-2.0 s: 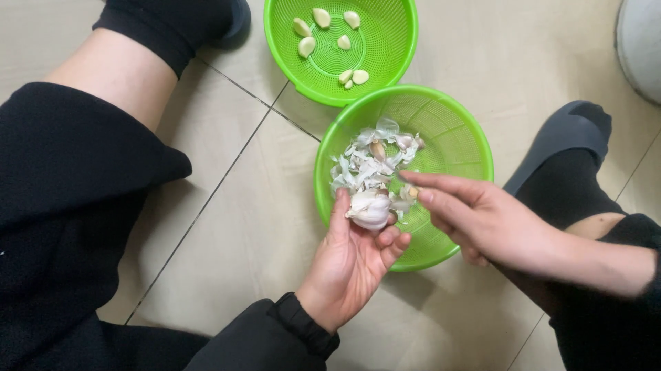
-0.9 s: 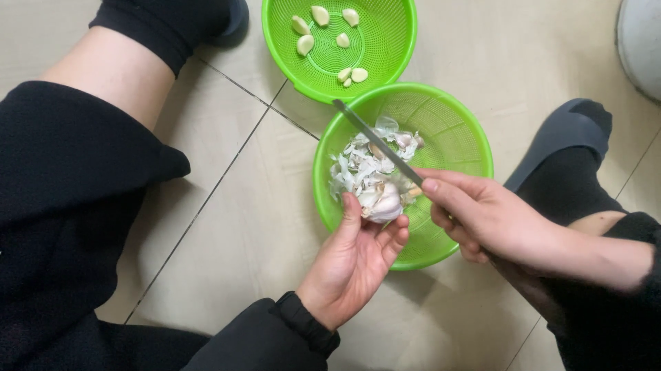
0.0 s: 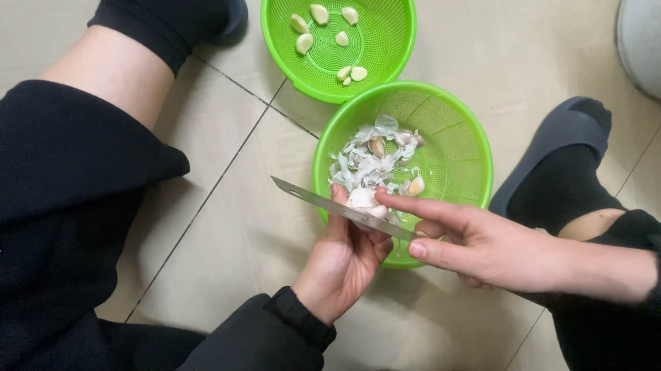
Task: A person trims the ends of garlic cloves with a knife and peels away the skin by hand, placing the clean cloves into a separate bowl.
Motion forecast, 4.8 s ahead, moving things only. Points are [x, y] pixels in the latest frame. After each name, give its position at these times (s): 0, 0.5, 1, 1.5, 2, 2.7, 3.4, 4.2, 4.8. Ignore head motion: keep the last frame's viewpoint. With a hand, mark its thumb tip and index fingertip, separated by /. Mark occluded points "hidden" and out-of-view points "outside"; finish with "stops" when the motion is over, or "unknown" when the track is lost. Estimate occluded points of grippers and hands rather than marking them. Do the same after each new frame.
dark metal cleaver knife: [395, 231] [401, 211] [397, 202] [402, 218] [422, 171] [401, 212] [401, 208] [416, 182] [404, 199]
garlic bulb: [366, 204] [371, 204] [374, 206] [370, 210] [384, 203] [373, 195] [379, 204] [373, 203] [374, 205]
left hand: [337, 187]/[381, 190] [347, 192]/[379, 189] [348, 194]/[378, 187] [342, 193]/[378, 195] [360, 201]/[387, 193] [347, 195]/[374, 185] [377, 208]/[382, 182] [381, 217]/[365, 192] [374, 217]/[360, 199]
right hand: [419, 248]/[382, 198] [418, 226]/[386, 182] [414, 214]/[390, 179] [424, 222]/[384, 194] [437, 175]/[413, 176] [421, 225]/[392, 177] [423, 220]/[386, 192] [437, 185]/[433, 204] [428, 208]/[393, 194]

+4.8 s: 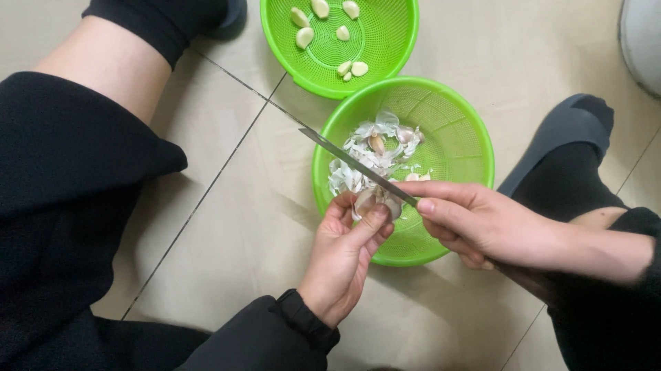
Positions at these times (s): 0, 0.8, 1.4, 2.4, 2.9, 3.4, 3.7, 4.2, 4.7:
dark metal cleaver knife: [405, 197] [412, 172] [403, 201] [418, 163] [408, 207] [413, 167] [416, 170] [401, 212] [410, 186]
garlic bulb: [374, 203] [386, 201] [378, 204] [379, 201] [371, 195] [386, 197] [379, 194] stops
left hand: [374, 215]/[360, 197] [376, 211]/[376, 186] [367, 212]/[366, 180] [379, 222]/[373, 175] [372, 208]/[360, 178] [391, 220]/[380, 182] [382, 213]/[380, 182] [378, 207]/[380, 175] [376, 210]/[374, 178]
right hand: [429, 206]/[393, 191] [431, 180]/[403, 178] [425, 210]/[389, 179] [439, 173]/[419, 181] [431, 213]/[396, 177] [433, 179]/[411, 175] [435, 177]/[416, 184] [423, 218]/[390, 177] [432, 194]/[396, 186]

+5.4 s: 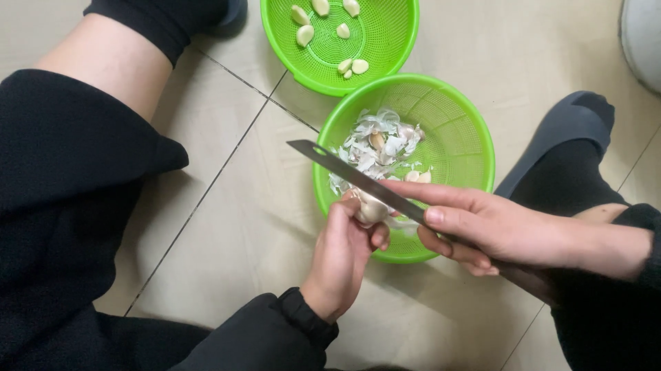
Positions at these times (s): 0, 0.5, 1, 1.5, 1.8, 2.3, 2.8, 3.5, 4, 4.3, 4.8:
dark metal cleaver knife: [410, 210] [415, 199] [413, 201] [408, 198] [409, 184] [406, 203] [405, 195] [427, 164] [404, 204] [404, 205] [403, 210]
garlic bulb: [369, 206] [370, 199] [370, 198] [370, 198] [375, 205] [367, 199] [375, 192] [371, 197] [372, 189] [373, 186] [379, 197]
left hand: [352, 201]/[379, 198] [354, 196]/[382, 178] [373, 206]/[374, 176] [378, 208]/[376, 184] [391, 219]/[371, 198] [377, 205]/[379, 202] [383, 206]/[387, 191] [380, 205]/[386, 194] [363, 204]/[380, 193] [364, 200]/[380, 186] [376, 210]/[382, 198]
right hand: [429, 212]/[387, 181] [437, 196]/[412, 222] [437, 202]/[392, 192] [431, 201]/[390, 187] [429, 181]/[413, 201] [429, 210]/[392, 179] [428, 207]/[391, 175] [440, 158]/[452, 207] [425, 214]/[389, 174] [425, 216]/[390, 174] [423, 223]/[387, 178]

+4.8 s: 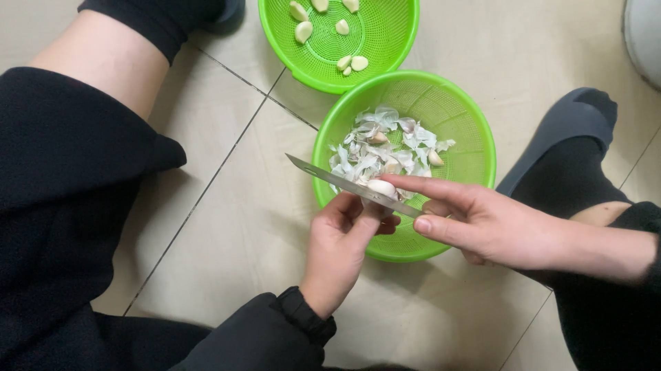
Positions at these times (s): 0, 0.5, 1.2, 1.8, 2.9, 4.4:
dark metal cleaver knife: [403, 208] [400, 206] [397, 204] [388, 200] [409, 185] [408, 169]
left hand: [376, 208]/[382, 196] [381, 212]/[383, 193] [379, 206]/[391, 194] [370, 207]/[384, 193] [380, 207]/[373, 182] [383, 205]/[380, 193]
right hand: [423, 220]/[387, 176] [421, 218]/[388, 180] [418, 217]/[385, 180] [405, 213]/[384, 184] [430, 193]/[394, 165] [427, 177]/[418, 196]

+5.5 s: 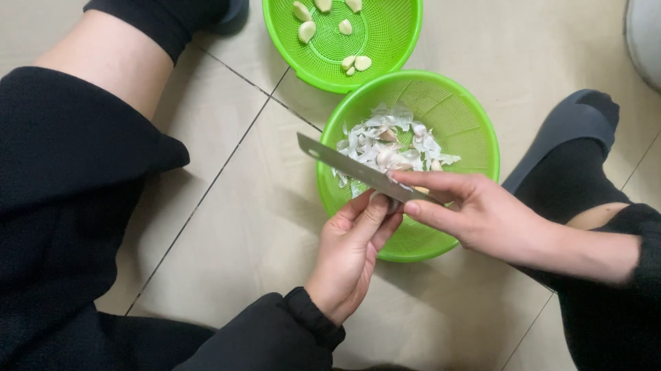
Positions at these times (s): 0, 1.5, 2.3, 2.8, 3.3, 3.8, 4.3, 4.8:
dark metal cleaver knife: [401, 192] [403, 197] [406, 190] [403, 188] [404, 186] [412, 181] [422, 163] [430, 168]
left hand: [382, 205]/[392, 191] [382, 212]/[367, 186] [389, 215]/[374, 190] [397, 217]/[376, 189] [402, 216]/[380, 190] [394, 214]/[382, 182] [387, 209]/[398, 195] [378, 203]/[379, 185]
right hand: [417, 204]/[393, 175] [424, 206]/[398, 183] [425, 193]/[391, 193] [421, 190]/[436, 216] [422, 189]/[434, 210] [427, 173]/[438, 209] [435, 157]/[442, 197] [443, 157]/[458, 211]

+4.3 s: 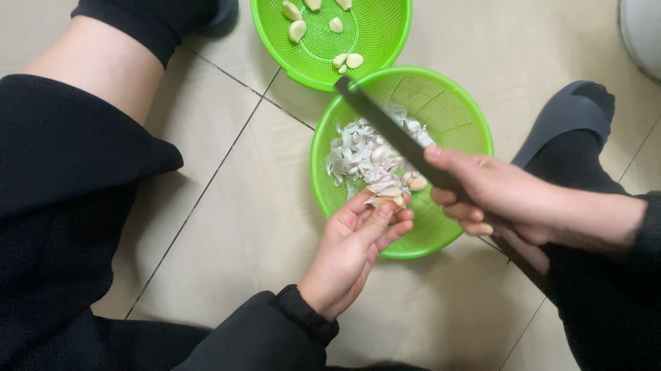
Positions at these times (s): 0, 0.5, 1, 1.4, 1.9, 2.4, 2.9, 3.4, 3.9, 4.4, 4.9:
dark metal cleaver knife: [421, 161] [429, 166] [415, 160] [410, 163] [399, 211] [403, 190] [404, 180] [402, 187] [401, 191] [399, 192] [407, 188]
garlic bulb: [386, 196] [382, 193] [386, 193] [380, 199] [369, 199] [360, 203] [369, 190] [379, 194] [380, 197] [376, 200] [381, 196]
left hand: [387, 208]/[398, 194] [378, 201]/[379, 184] [379, 201]/[389, 186] [368, 205]/[385, 185] [361, 204]/[368, 186] [369, 207]/[376, 185] [367, 194]/[371, 180] [384, 206]/[373, 192] [391, 211]/[375, 196] stops
right hand: [435, 155]/[442, 194] [442, 155]/[458, 209] [431, 162]/[437, 196] [425, 169]/[400, 162] [419, 219]/[383, 190] [419, 199]/[392, 176] [425, 192]/[393, 175] [423, 193]/[389, 188] [423, 200]/[389, 186] [422, 204]/[388, 188] [425, 181]/[443, 222]

